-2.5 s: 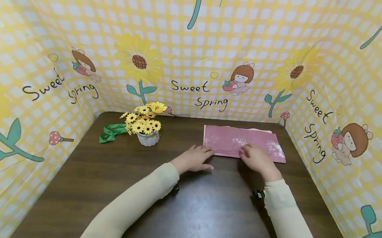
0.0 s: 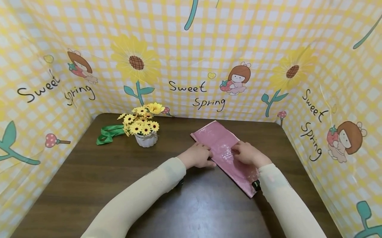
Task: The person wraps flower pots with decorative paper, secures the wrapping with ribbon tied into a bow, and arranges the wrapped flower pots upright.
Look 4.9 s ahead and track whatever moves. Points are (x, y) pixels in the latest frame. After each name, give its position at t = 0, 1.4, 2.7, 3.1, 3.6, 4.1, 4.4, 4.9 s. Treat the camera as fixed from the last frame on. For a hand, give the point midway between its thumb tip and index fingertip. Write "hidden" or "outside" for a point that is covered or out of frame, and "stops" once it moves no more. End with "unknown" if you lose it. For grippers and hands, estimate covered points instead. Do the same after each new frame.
left hand: (207, 161) (206, 164) (207, 163) (221, 164) (236, 183) (235, 183) (236, 180) (239, 164)
right hand: (226, 151) (227, 151) (239, 157) stops

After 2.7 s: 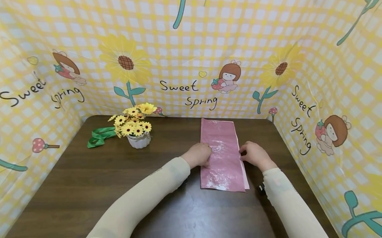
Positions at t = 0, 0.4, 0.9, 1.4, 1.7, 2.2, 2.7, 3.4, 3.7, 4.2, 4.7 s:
pink wrapping paper: (222, 153) (223, 153) (221, 153) (221, 153) (221, 153) (221, 152) (222, 153) (211, 152) (205, 152) (201, 152) (200, 153)
left hand: (201, 162) (215, 163) (229, 181) (228, 181) (229, 178) (233, 161) (222, 157) (181, 150) (168, 158) (155, 168) (153, 175)
right hand: (232, 155) (232, 155) (232, 155) (232, 155) (232, 155) (233, 154) (232, 155) (232, 155) (231, 157) (228, 154) (224, 157)

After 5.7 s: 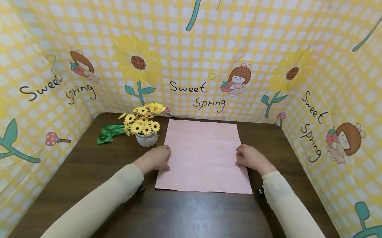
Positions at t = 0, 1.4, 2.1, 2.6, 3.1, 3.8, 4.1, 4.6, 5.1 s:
pink wrapping paper: (203, 154) (197, 155) (197, 155) (198, 154) (198, 155) (193, 157) stops
white pot of yellow flowers: (144, 126) (144, 126) (144, 126) (145, 126) (155, 121) (195, 131) (199, 136) stops
left hand: (164, 161) (144, 151) (138, 133) (141, 133) (152, 129) (188, 136) (193, 141) (192, 146) (191, 146)
right hand: (229, 158) (225, 158) (225, 159) (225, 159) (224, 159) (218, 159) stops

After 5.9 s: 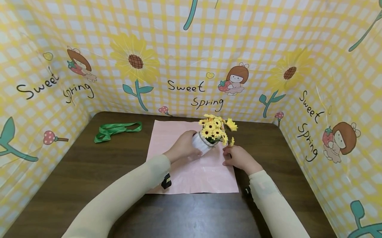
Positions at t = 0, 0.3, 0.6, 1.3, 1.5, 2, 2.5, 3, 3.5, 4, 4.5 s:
white pot of yellow flowers: (211, 135) (213, 136) (217, 137) (220, 140) (221, 141) (222, 143) (217, 145) stops
left hand: (193, 143) (194, 143) (196, 143) (200, 142) (200, 142) (202, 143) (202, 144) (197, 140) (167, 150) (165, 155) (164, 155)
right hand: (216, 158) (216, 159) (216, 159) (216, 159) (217, 159) (218, 164) (203, 143) (204, 144) stops

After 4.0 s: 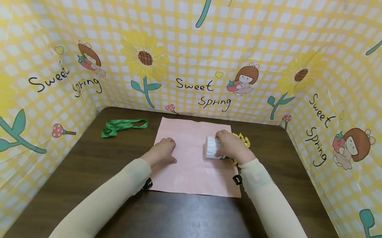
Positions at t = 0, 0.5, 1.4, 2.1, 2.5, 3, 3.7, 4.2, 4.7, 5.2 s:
pink wrapping paper: (195, 155) (194, 156) (194, 156) (194, 156) (194, 156) (193, 156) (190, 156) (184, 158) (182, 159) (183, 160)
white pot of yellow flowers: (223, 148) (224, 148) (223, 148) (223, 148) (223, 148) (223, 148) (219, 149) (213, 150) (211, 151) (206, 152)
left hand: (170, 153) (170, 153) (170, 152) (150, 139) (147, 139) (153, 146) (150, 143) (146, 140) (151, 136) (167, 133)
right hand: (209, 146) (211, 145) (210, 145) (210, 145) (210, 145) (210, 145) (206, 146) (200, 148) (197, 149) (193, 150)

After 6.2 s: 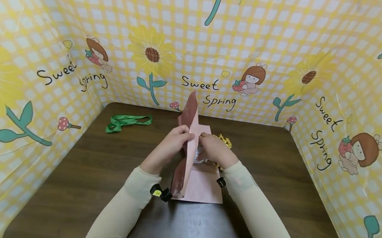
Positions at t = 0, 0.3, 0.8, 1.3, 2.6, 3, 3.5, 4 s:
pink wrapping paper: (189, 155) (193, 154) (195, 155) (197, 155) (201, 155) (202, 156) (202, 159) (202, 159)
white pot of yellow flowers: (207, 152) (209, 152) (219, 152) (219, 153) (230, 153) stops
left hand: (185, 137) (189, 139) (193, 141) (197, 142) (196, 145) (195, 144) (195, 145) (194, 147)
right hand: (191, 152) (190, 149) (191, 147) (191, 147) (211, 142) (217, 147) (216, 150) (217, 151)

